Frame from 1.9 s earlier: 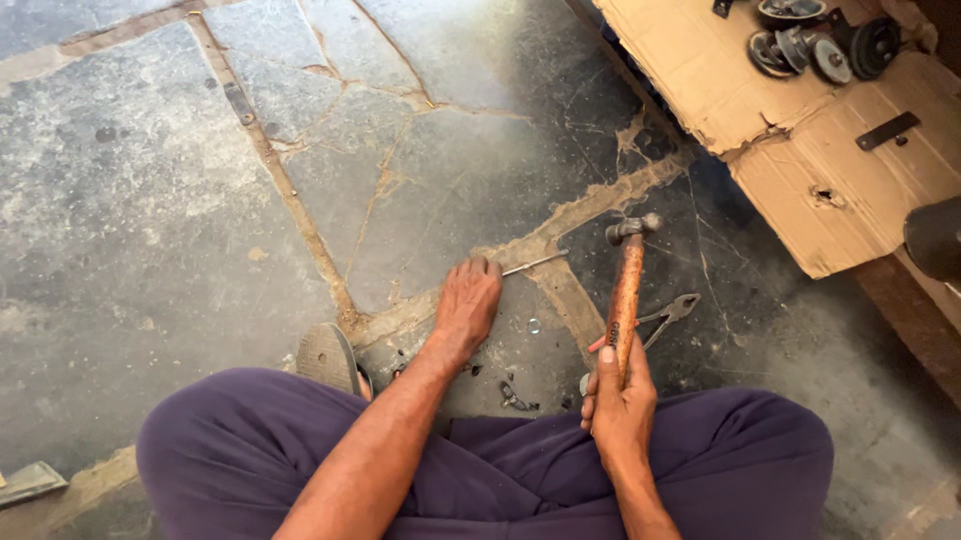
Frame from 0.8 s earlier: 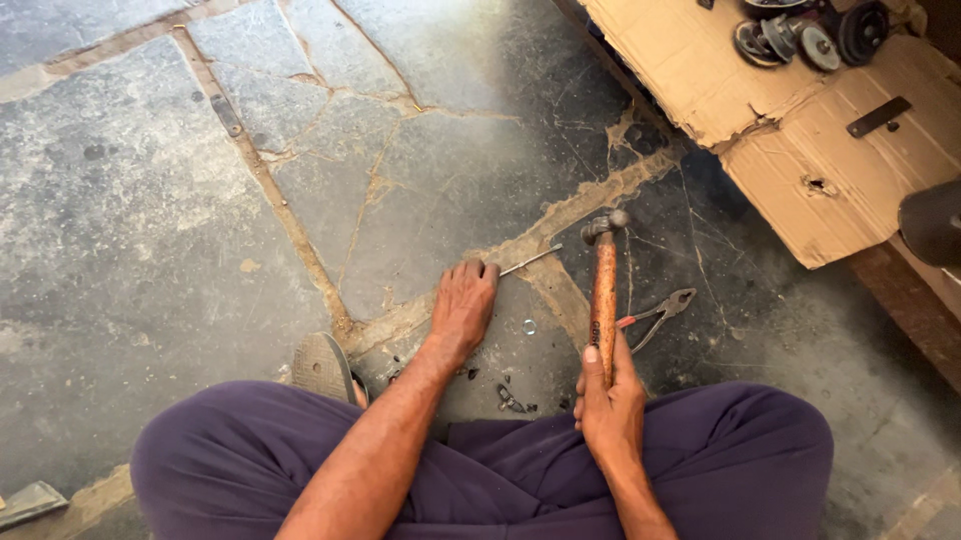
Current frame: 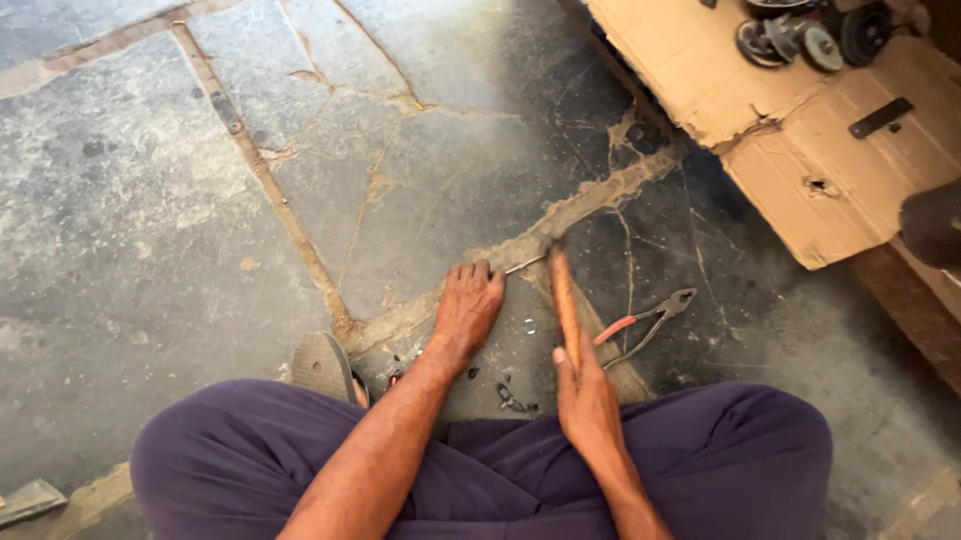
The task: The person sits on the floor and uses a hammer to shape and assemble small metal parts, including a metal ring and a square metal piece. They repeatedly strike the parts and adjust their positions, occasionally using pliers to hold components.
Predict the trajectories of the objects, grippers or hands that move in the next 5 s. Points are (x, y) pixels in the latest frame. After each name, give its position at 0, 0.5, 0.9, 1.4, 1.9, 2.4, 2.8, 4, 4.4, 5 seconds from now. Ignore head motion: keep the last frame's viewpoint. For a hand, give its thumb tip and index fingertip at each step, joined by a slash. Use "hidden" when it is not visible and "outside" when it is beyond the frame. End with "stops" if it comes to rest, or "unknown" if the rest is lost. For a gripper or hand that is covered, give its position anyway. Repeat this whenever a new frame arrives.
ball-peen hammer with wooden handle: (565, 305) (597, 290) (564, 296) (556, 300) (570, 295) (601, 295) (579, 299) (577, 302) (540, 313) (549, 304)
thin metal rod: (524, 266) (527, 261) (525, 263) (517, 269) (522, 266) (521, 265) (513, 265) (502, 277) stops
left hand: (491, 289)/(494, 279) (487, 293)/(494, 279) (492, 288)/(498, 274) (487, 292)/(489, 282) (487, 290)/(487, 282) (480, 293)/(484, 280) (472, 277)/(476, 262) (468, 298)/(468, 289) (462, 296)/(467, 290) (471, 295)/(474, 290)
right hand: (566, 345)/(589, 314) (581, 343)/(602, 312) (562, 352)/(583, 320) (556, 367)/(581, 324) (560, 358)/(585, 319) (591, 349)/(599, 321) (575, 355)/(590, 321) (574, 354)/(586, 322) (548, 359)/(567, 329) (556, 360)/(577, 323)

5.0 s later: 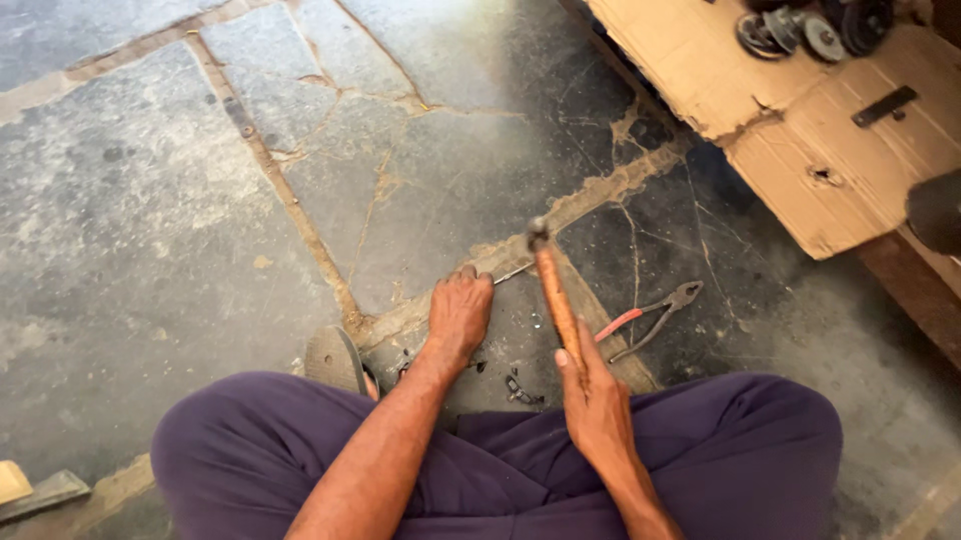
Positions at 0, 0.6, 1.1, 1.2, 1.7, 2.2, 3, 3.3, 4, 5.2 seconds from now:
ball-peen hammer with wooden handle: (556, 299) (554, 309) (571, 296) (562, 299) (576, 292) (564, 297) (575, 276) (581, 286) stops
thin metal rod: (509, 276) (506, 271) (517, 278) (515, 277) (516, 276) (515, 275) (493, 269) (509, 305) (548, 371) (584, 336)
square metal piece with ring: hidden hidden hidden hidden hidden hidden (429, 373) (429, 373) (429, 386) (487, 348)
left hand: (479, 292)/(482, 287) (475, 298)/(479, 289) (482, 300)/(483, 293) (481, 301)/(482, 294) (485, 298)/(485, 292) (483, 298)/(485, 289) (463, 289)/(459, 283) (498, 306)/(496, 298) (406, 406)/(410, 353) (466, 325)/(478, 310)
right hand: (564, 353)/(584, 316) (564, 356)/(578, 322) (577, 355)/(600, 319) (572, 359)/(593, 323) (578, 364)/(600, 325) (571, 353)/(587, 318) (572, 325)/(595, 285) (531, 345)/(547, 293) (517, 346)/(520, 339) (563, 329)/(567, 311)

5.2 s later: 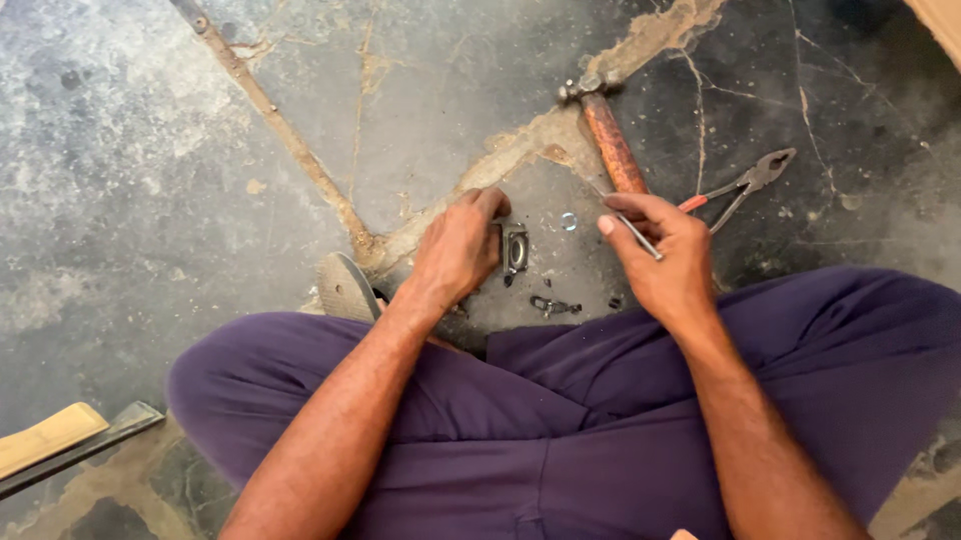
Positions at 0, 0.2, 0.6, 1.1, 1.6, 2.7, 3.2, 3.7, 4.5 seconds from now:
thin metal rod: (631, 228) (621, 229) (632, 220) (594, 253) (570, 267) (608, 203) (577, 227) (545, 246) (547, 244)
square metal piece with ring: (515, 251) (515, 251) (516, 251) (524, 236) (529, 245) (527, 278) (519, 233) (518, 233) (516, 215)
left hand: (490, 227)/(502, 209) (484, 232)/(499, 204) (509, 287)/(519, 214) (536, 263)/(515, 210) (547, 283)/(531, 215) (527, 303)/(519, 259) (518, 260)/(514, 218) (518, 260)/(515, 217) (532, 248)/(546, 220)
right hand: (604, 222)/(610, 200) (595, 228)/(600, 203) (611, 207)/(607, 202) (571, 240)/(576, 250) (551, 269)/(548, 256) (611, 203)/(606, 189) (581, 229)/(582, 217) (549, 250)/(551, 238) (553, 258)/(548, 239)

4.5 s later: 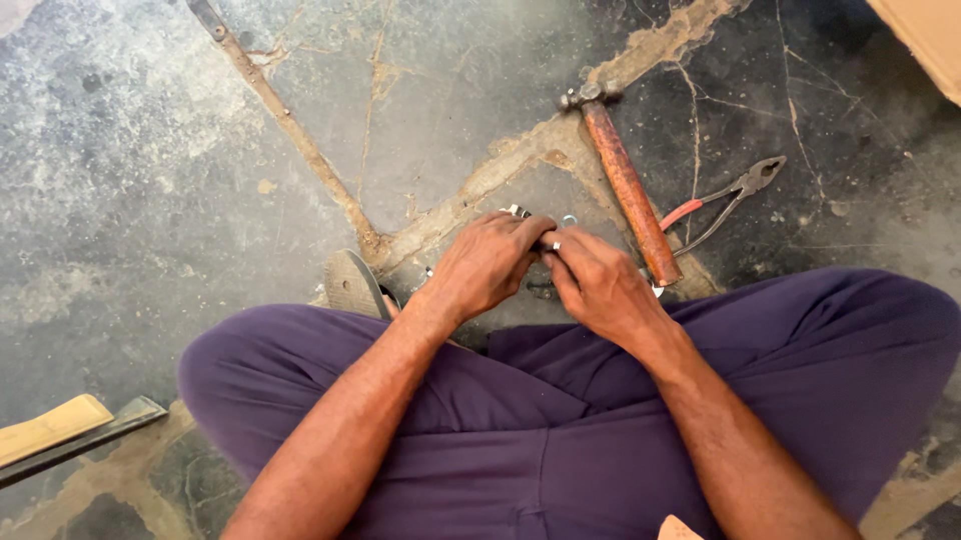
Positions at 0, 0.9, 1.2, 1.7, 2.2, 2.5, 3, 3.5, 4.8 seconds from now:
ball-peen hammer with wooden handle: (623, 180) (621, 174) (610, 179) (618, 176) (683, 280) (636, 298) (617, 299) (631, 301) (632, 301)
left hand: (533, 250)/(547, 223) (535, 247)/(541, 233) (534, 245)/(535, 235) (524, 247)/(541, 237) (527, 253)/(545, 243) (523, 254)/(541, 244) (531, 248)/(543, 238) stops
right hand: (554, 259)/(549, 241) (610, 234)/(641, 177) (607, 240)/(628, 177) (609, 209)/(645, 159) (660, 348)/(701, 287) (633, 370)/(672, 294) (621, 362)/(650, 283) (644, 359)/(683, 288) (640, 361)/(673, 290)

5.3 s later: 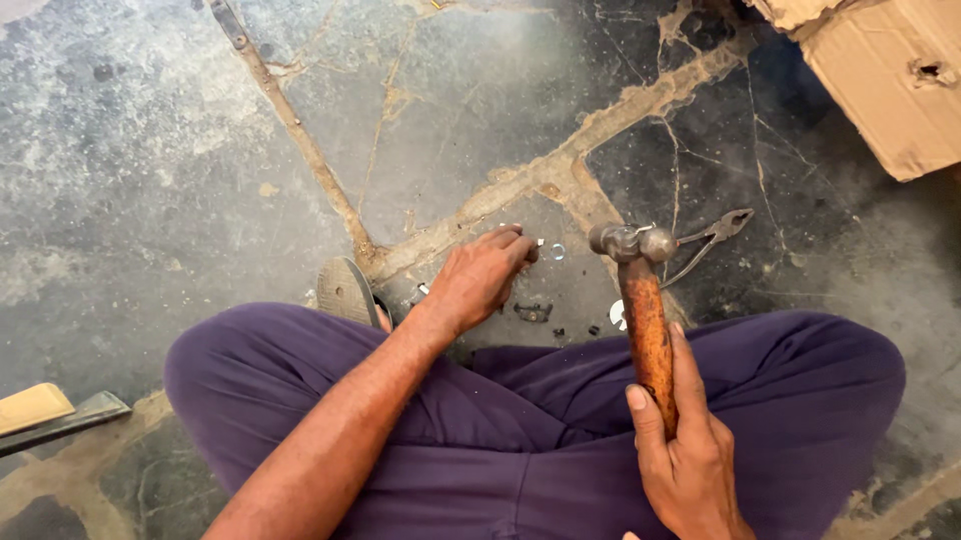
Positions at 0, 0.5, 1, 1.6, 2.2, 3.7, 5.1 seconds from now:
ball-peen hammer with wooden handle: (647, 326) (642, 325) (594, 320) (590, 328) (624, 320) (608, 329) (615, 325)
right hand: (637, 395)/(680, 331) (632, 394)/(675, 329) (601, 383)/(626, 314) (597, 385)/(626, 319) (618, 384)/(656, 323) (606, 394)/(643, 326) (615, 388)/(648, 326)

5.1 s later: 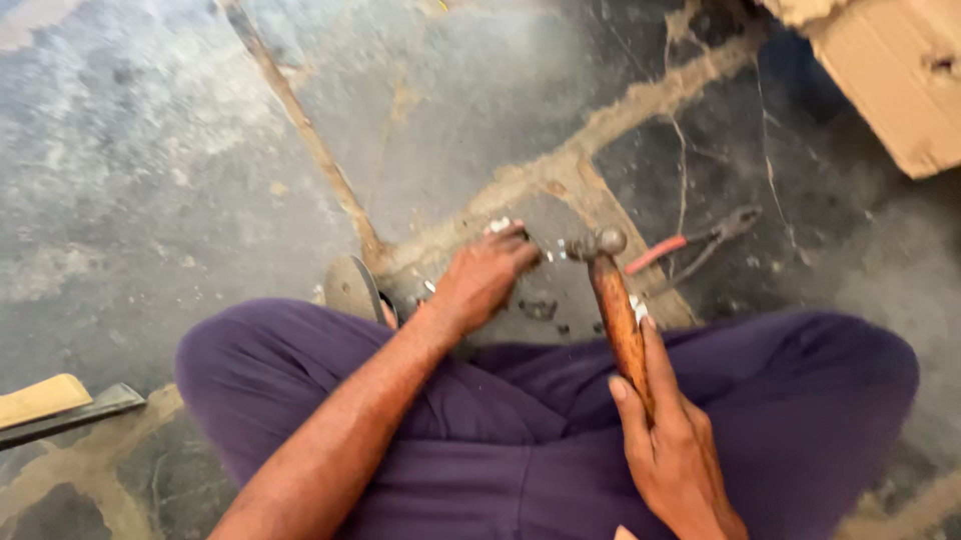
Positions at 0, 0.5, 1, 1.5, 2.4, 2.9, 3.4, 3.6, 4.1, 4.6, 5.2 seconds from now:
ball-peen hammer with wooden handle: (620, 322) (633, 329) (881, 426) (634, 290) (592, 218) (599, 225) stops
thin metal rod: (544, 256) (545, 254) (544, 254) (519, 242) (512, 208) (528, 304) stops
square metal piece with ring: (506, 229) (506, 230) (506, 229) (503, 220) (503, 225) (503, 227) (510, 230) (535, 259) (542, 258) stops
left hand: (515, 268)/(529, 252) (512, 270)/(531, 254) (517, 267)/(531, 255) (521, 251)/(528, 243) (533, 244)/(531, 230) (548, 294)/(519, 279) (494, 239)/(505, 220) (512, 251)/(530, 239) (514, 250)/(541, 234) (515, 247)/(545, 229) (534, 244)/(542, 225)
right hand: (620, 386)/(653, 324) (625, 391)/(673, 326) (702, 414)/(777, 349) (628, 351)/(663, 287) (589, 254)/(605, 202) (563, 281)/(564, 283) (566, 270)/(572, 248) (553, 281)/(554, 245) (558, 274)/(557, 261) (561, 269)/(561, 261) (571, 260)/(567, 256)

